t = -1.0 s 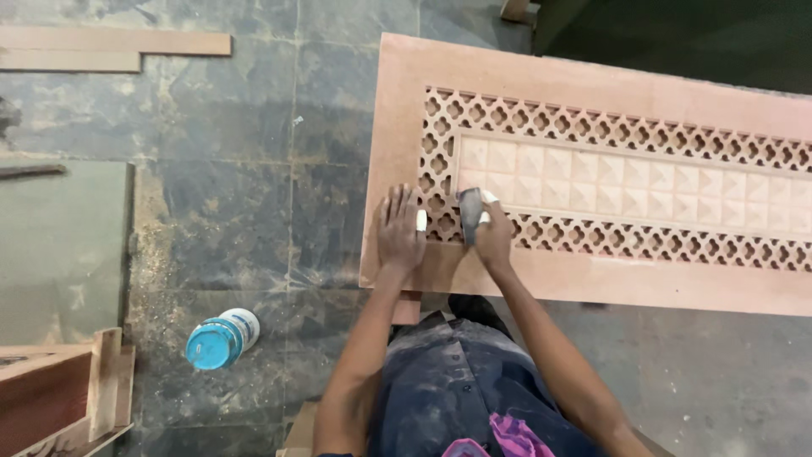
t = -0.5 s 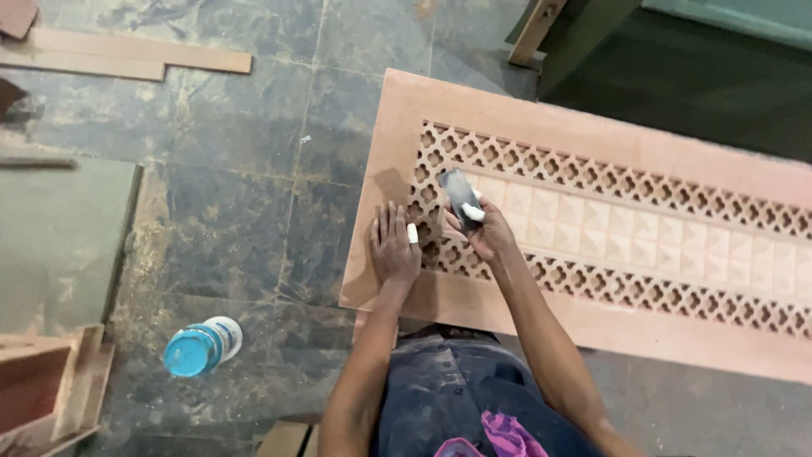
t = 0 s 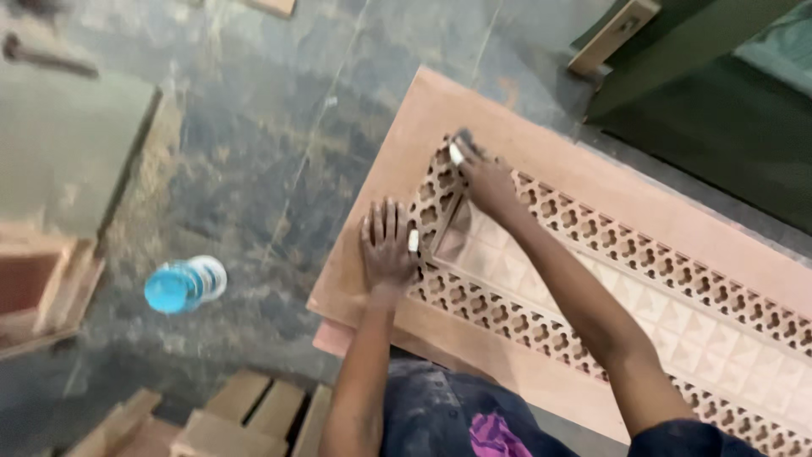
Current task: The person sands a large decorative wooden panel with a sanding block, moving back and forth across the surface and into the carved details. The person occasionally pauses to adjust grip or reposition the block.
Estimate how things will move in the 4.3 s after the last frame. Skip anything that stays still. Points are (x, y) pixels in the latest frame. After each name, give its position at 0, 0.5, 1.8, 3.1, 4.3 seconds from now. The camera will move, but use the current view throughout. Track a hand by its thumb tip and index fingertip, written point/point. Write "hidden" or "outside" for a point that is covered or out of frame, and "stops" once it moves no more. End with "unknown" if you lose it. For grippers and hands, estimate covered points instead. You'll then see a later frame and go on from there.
dark gray sanding block: (464, 143) (472, 101) (447, 178) (456, 237) (415, 203)
left hand: (414, 230)/(398, 204) (411, 230)/(402, 198) (409, 221)/(396, 194) (434, 224)/(441, 210) (389, 233)/(367, 222)
right hand: (464, 180)/(454, 152) (479, 130)/(463, 102) (453, 217)/(435, 192) (458, 240)/(444, 211) (427, 226)/(416, 209)

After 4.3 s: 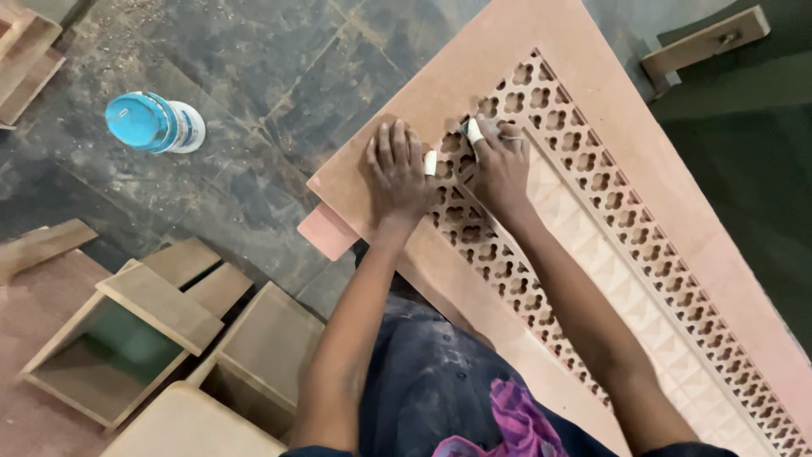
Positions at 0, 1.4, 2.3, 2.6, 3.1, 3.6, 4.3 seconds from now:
dark gray sanding block: (472, 132) (451, 161) (446, 171) (444, 196) (446, 198) (445, 184) (455, 191)
left hand: (432, 152)/(412, 131) (421, 149)/(412, 125) (419, 152)/(416, 126) (408, 179)/(401, 148) (413, 179)/(404, 147) stops
right hand: (472, 163)/(470, 139) (450, 184)/(442, 154) (429, 213)/(426, 175) (441, 210)/(429, 180) (448, 230)/(440, 199) (437, 211)/(434, 178) (445, 215)/(447, 184)

